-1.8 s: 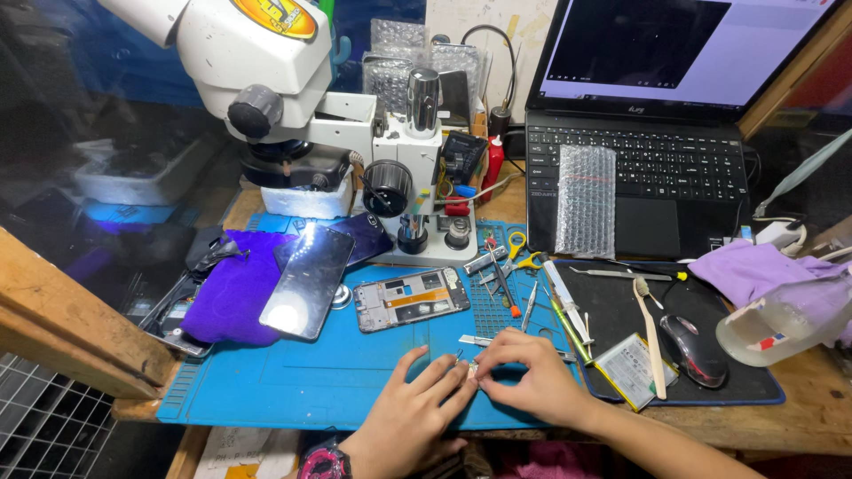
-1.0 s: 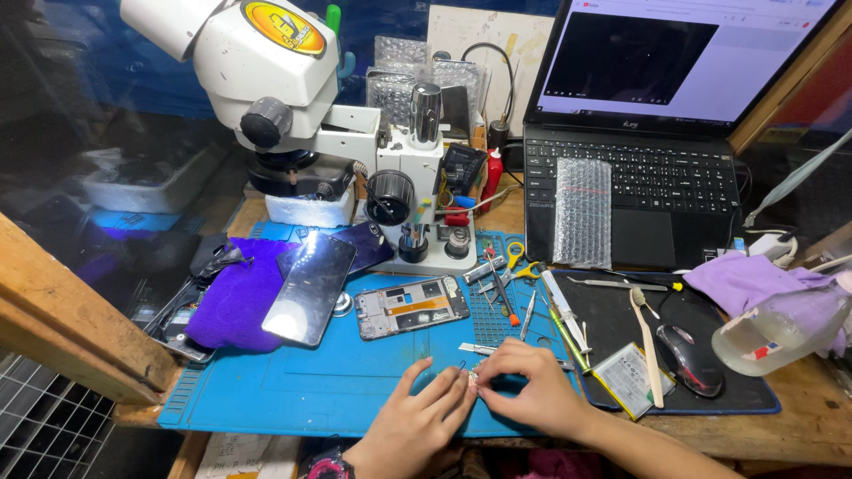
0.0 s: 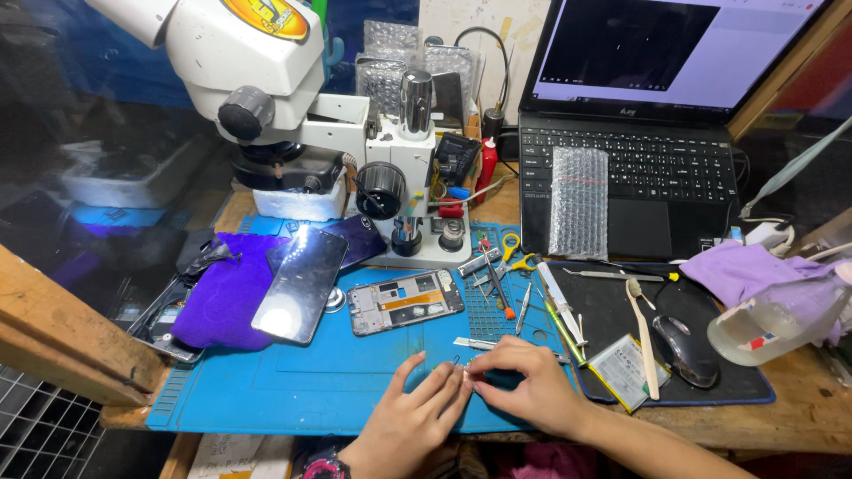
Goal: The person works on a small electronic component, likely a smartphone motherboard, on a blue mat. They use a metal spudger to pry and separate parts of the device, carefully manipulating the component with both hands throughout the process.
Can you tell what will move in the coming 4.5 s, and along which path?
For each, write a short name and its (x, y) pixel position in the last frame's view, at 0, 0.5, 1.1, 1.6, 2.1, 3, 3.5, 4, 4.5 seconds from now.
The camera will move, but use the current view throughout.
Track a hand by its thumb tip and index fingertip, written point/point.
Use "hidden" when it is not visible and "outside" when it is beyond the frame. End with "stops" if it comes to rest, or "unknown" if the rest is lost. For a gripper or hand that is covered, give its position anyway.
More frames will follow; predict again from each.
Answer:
left hand: (449, 413)/(465, 377) (448, 409)/(464, 377) (443, 421)/(457, 387) (443, 418)/(454, 391) (443, 415)/(452, 392) (445, 414)/(457, 383) stops
right hand: (480, 387)/(473, 370) (481, 396)/(476, 383) stops

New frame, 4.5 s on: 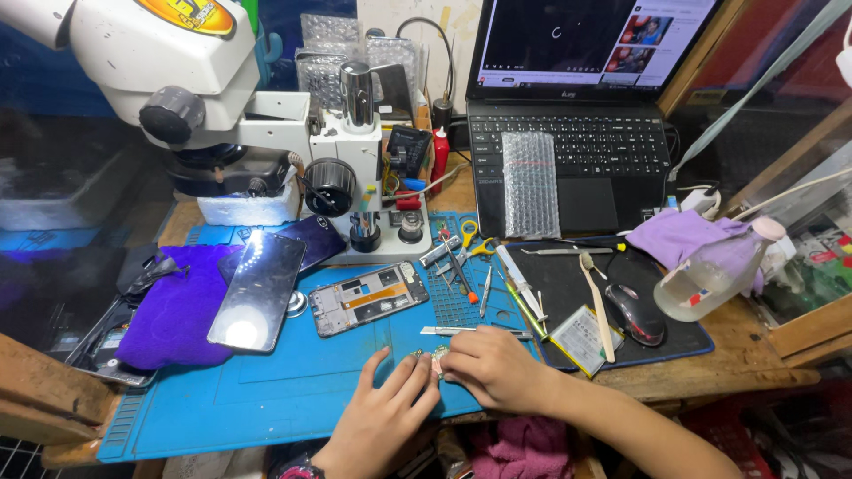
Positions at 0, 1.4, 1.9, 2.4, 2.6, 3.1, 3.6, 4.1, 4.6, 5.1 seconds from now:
left hand: (418, 407)/(430, 372) (420, 403)/(430, 373) (422, 401)/(431, 371) (417, 410)/(429, 373) (423, 400)/(447, 363) (422, 399)/(445, 362) (425, 410)/(440, 371) stops
right hand: (449, 379)/(448, 370) (452, 378)/(452, 369) (457, 378)/(451, 369) (472, 372)/(457, 360) (603, 297)/(599, 285) (609, 317)/(607, 285) (537, 358)/(533, 351) (463, 376)/(458, 364) (464, 382)/(459, 370) (458, 377)/(454, 364)

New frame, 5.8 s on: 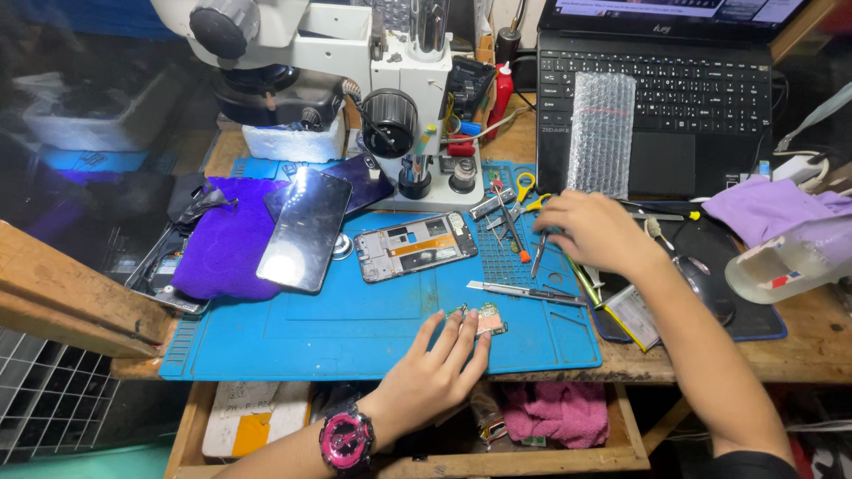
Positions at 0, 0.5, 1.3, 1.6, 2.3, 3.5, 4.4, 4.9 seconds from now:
left hand: (466, 366)/(479, 331) (472, 386)/(482, 333) (438, 342)/(457, 315) (467, 341)/(464, 286) (438, 329)/(455, 294) (481, 380)/(482, 342) stops
right hand: (549, 242)/(541, 230) (511, 302)/(511, 283) (518, 287)/(516, 274) (517, 282)/(499, 270) (516, 289)/(503, 279) (505, 301)/(499, 294) stops

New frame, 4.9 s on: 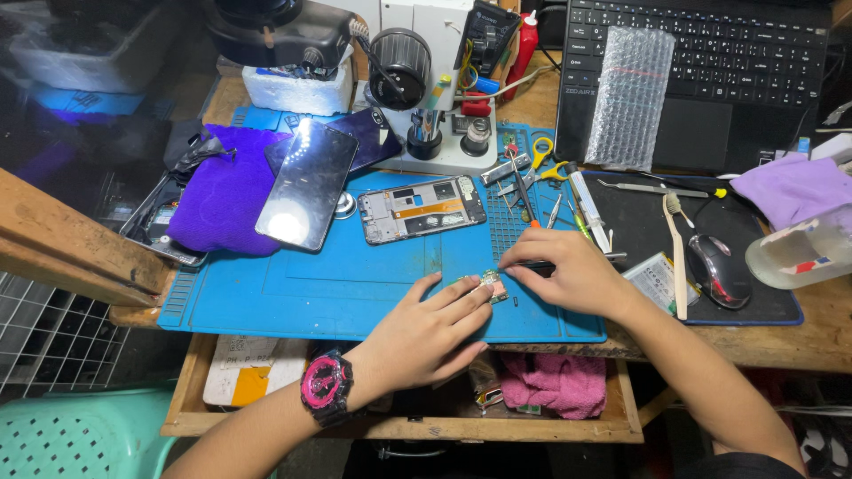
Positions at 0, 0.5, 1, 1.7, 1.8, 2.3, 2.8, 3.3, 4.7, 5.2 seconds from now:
small phone motherboard with copper shield: (491, 286) (493, 288) (500, 299) (503, 310) (504, 310) (497, 309) (491, 308) (481, 294) (480, 297) (474, 299)
silver utility knife: (542, 266) (550, 254) (556, 247) (553, 258) stops
flat metal spudger: (655, 189) (655, 189) (655, 189) (655, 189) (655, 189) (655, 189) (651, 188) (646, 188) (654, 239) (568, 248)
cream toothbrush: (679, 255) (679, 255) (679, 255) (679, 255) (679, 255) (679, 255) (679, 255) (679, 255) (697, 266) (698, 268)
left hand: (480, 347)/(487, 308) (482, 348)/(490, 308) (475, 358)/(491, 299) (473, 356)/(493, 302) (475, 354)/(493, 303) (479, 343)/(481, 310) (469, 336)/(480, 307) (458, 310)/(468, 268) (463, 313)/(470, 262) (463, 317)/(470, 266)
right hand: (511, 272)/(506, 265) (523, 253)/(517, 246) (528, 246)/(516, 223) (584, 213)/(583, 189) (585, 215)/(581, 203) (571, 226)/(563, 212) (666, 189)/(665, 178) (635, 193)/(637, 184) (605, 236)/(565, 229) (545, 266)/(506, 273)

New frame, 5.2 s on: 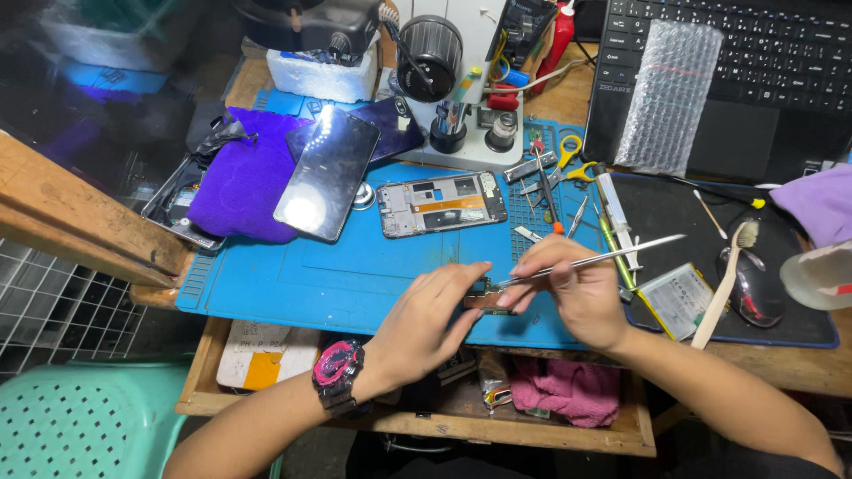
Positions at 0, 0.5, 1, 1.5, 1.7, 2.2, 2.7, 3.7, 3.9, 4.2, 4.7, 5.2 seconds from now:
flat metal spudger: (595, 258) (570, 236) (569, 241) (565, 238) (564, 236) (556, 224) (549, 223) (568, 230) (579, 229) (546, 249) (498, 302) (492, 310)
right hand: (564, 269)/(522, 273) (544, 241)/(520, 258) (540, 247)/(520, 265) (533, 248)/(516, 269) (532, 245)/(515, 268) (529, 230)/(514, 259) (527, 226)/(514, 254) (537, 231)/(518, 261) (548, 236)/(531, 265) (523, 254)/(515, 259) (513, 304)/(495, 288) (498, 299)/(493, 285)

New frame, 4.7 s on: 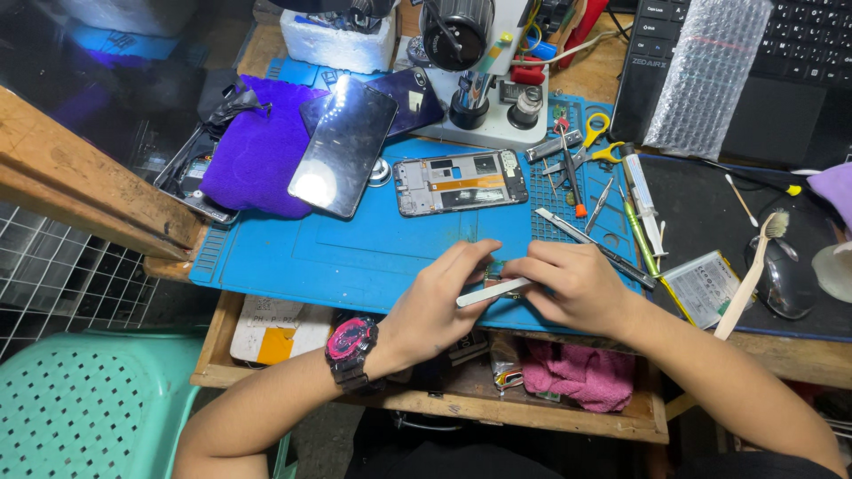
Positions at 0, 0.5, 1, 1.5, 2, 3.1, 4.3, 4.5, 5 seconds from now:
flat metal spudger: (513, 285) (507, 293) (501, 301) (501, 302) (500, 305) (524, 304) (490, 310) stops
right hand: (526, 287)/(509, 270) (511, 282)/(507, 268) (507, 280)/(508, 266) (509, 280)/(511, 270) (508, 282)/(511, 271) (514, 287)/(509, 272) (499, 280)/(495, 263) stops

